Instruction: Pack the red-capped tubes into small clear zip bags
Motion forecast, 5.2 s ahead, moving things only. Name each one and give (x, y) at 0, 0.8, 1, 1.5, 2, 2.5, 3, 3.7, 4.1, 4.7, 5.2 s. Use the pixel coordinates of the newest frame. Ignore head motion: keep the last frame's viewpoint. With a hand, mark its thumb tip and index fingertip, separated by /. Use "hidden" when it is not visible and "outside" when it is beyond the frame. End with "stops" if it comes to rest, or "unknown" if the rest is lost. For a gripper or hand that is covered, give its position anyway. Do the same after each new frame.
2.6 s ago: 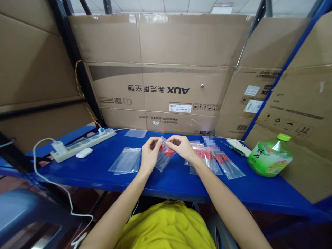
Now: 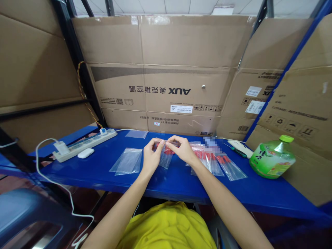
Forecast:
clear zip bag of red-capped tubes: (166, 156) (164, 154) (163, 152) (174, 149) (227, 160) (226, 169) stops
small clear zip bag: (128, 161) (128, 161) (128, 161) (128, 161) (128, 161) (130, 159) (146, 154) (151, 144) (153, 146) (148, 141) (156, 137)
left hand: (164, 141)/(164, 144) (163, 140)/(163, 142) (161, 139)/(162, 140) (164, 140)/(165, 144) (133, 142)/(131, 138) (129, 148)/(128, 147) (148, 142)/(149, 140) (156, 139)/(155, 146) (156, 141)/(155, 145) (157, 141)/(156, 145) (156, 144)/(154, 148)
right hand: (166, 143)/(167, 146) (167, 142)/(169, 144) (168, 140)/(170, 144) (178, 134)/(179, 138) (230, 144)/(231, 146) (214, 135)/(217, 134) (151, 142)/(149, 144) (153, 143)/(156, 144) (157, 141)/(158, 143) (161, 140)/(162, 137) (168, 140)/(167, 138)

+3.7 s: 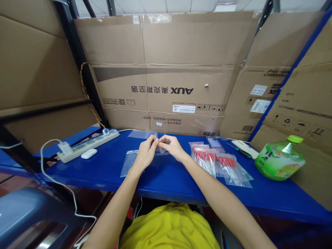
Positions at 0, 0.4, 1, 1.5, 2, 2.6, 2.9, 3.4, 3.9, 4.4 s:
small clear zip bag: (154, 145) (156, 147) (152, 142) (160, 138) (151, 136) (145, 142) (137, 144) (127, 145) (126, 146) (134, 143)
red-capped clear tube: hidden hidden hidden hidden hidden hidden (170, 144) (169, 132) (158, 143) (150, 144)
left hand: (159, 139)/(157, 147) (158, 141)/(158, 146) (160, 142)/(159, 145) (158, 145)/(156, 148) (149, 131)/(159, 138) (153, 137)/(152, 140) (143, 137)/(144, 138) (132, 137)/(135, 139) (132, 137)/(134, 139) (149, 140)/(148, 134)
right hand: (156, 144)/(159, 144) (159, 142)/(161, 144) (163, 140)/(164, 137) (171, 140)/(169, 139) (163, 144)/(158, 143) (156, 150)/(155, 143) (177, 138)/(175, 137) (178, 134)/(176, 134) (161, 144)/(160, 144) (154, 146)/(152, 146)

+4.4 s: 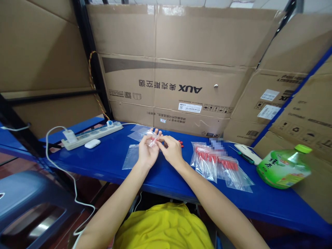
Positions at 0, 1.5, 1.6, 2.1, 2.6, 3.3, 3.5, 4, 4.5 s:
small clear zip bag: (142, 137) (136, 140) (135, 140) (143, 137) (144, 138) (147, 137) (141, 141) (144, 140) (141, 141)
red-capped clear tube: hidden (172, 130) (167, 135) (155, 141) (153, 142) (153, 141) hidden hidden hidden
left hand: (153, 136)/(152, 129) (138, 134)/(141, 133) (137, 134)/(141, 132) (153, 136)/(153, 130) (154, 138)/(155, 130) (155, 139)/(157, 131) (151, 140)/(151, 134) (152, 140)/(150, 137) (145, 138)/(145, 133)
right hand: (157, 141)/(156, 142) (181, 131)/(180, 131) (176, 136)/(174, 136) (156, 144)/(156, 143) (156, 144)/(153, 143) (156, 144)/(157, 140) (168, 137)/(165, 137) (181, 149)/(180, 145) (181, 138)/(180, 136)

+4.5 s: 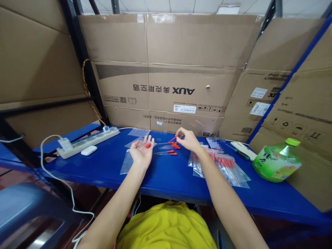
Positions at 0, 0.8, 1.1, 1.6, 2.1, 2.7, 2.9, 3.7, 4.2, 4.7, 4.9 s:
small clear zip bag: (138, 145) (140, 141) (142, 140) (144, 141) (143, 142) (134, 144) (135, 144) (142, 138) (144, 139) stops
red-capped clear tube: (169, 142) (148, 147) (148, 145) (148, 144) hidden hidden hidden hidden hidden hidden hidden
red-capped clear tube: hidden hidden hidden hidden (169, 144) (161, 140) (155, 143) (150, 142) (149, 142) hidden hidden
left hand: (141, 141)/(142, 136) (146, 141)/(146, 136) (150, 143)/(150, 133) (151, 143)/(153, 134) (150, 141)/(150, 136) (136, 140)/(138, 134) (138, 140)/(139, 135) (151, 142)/(153, 132) (153, 142)/(157, 131) (151, 141)/(155, 132) (152, 141)/(154, 133)
right hand: (178, 139)/(176, 137) (151, 150)/(148, 150) (153, 147)/(152, 147) (154, 146)/(158, 146) (180, 149)/(179, 147) (169, 137)/(169, 137) (157, 145)/(158, 144) (152, 145)/(156, 148) (155, 144)/(158, 147) (148, 152)/(147, 148) (151, 148)/(148, 148)

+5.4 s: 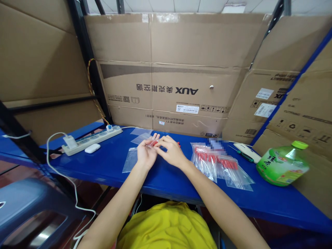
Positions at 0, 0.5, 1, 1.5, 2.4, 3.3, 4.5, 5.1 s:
small clear zip bag: (144, 140) (144, 141) (136, 143) (140, 139) (144, 135) (153, 139) (158, 145) (160, 147)
red-capped clear tube: hidden (169, 147) (166, 139) (153, 145) (150, 141) hidden hidden hidden
left hand: (153, 142)/(153, 133) (150, 140)/(151, 135) (138, 139)/(139, 135) (152, 138)/(152, 132) (158, 141)/(159, 135) (154, 138)/(156, 137) (157, 132)/(156, 135) (157, 132)/(156, 135)
right hand: (155, 148)/(154, 148) (179, 156)/(176, 154) (177, 141)/(175, 141) (155, 149)/(154, 147) (155, 145)/(162, 150) (159, 147)/(157, 139) (165, 137)/(166, 140) (168, 136)/(170, 140)

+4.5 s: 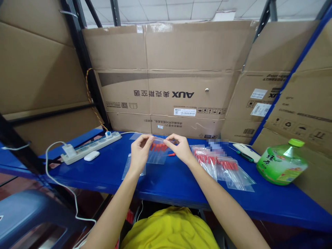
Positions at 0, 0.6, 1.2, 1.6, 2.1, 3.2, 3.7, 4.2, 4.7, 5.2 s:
small clear zip bag: (157, 150) (159, 151) (162, 157) (163, 154) (163, 155) (163, 153) (162, 153) (161, 153) (163, 152) (161, 150)
left hand: (155, 137)/(154, 139) (155, 136)/(154, 140) (161, 140)/(160, 144) (163, 142)/(162, 144) (163, 141)/(163, 144) (164, 143)/(163, 145) (164, 143)/(162, 145) (162, 142)/(160, 143) stops

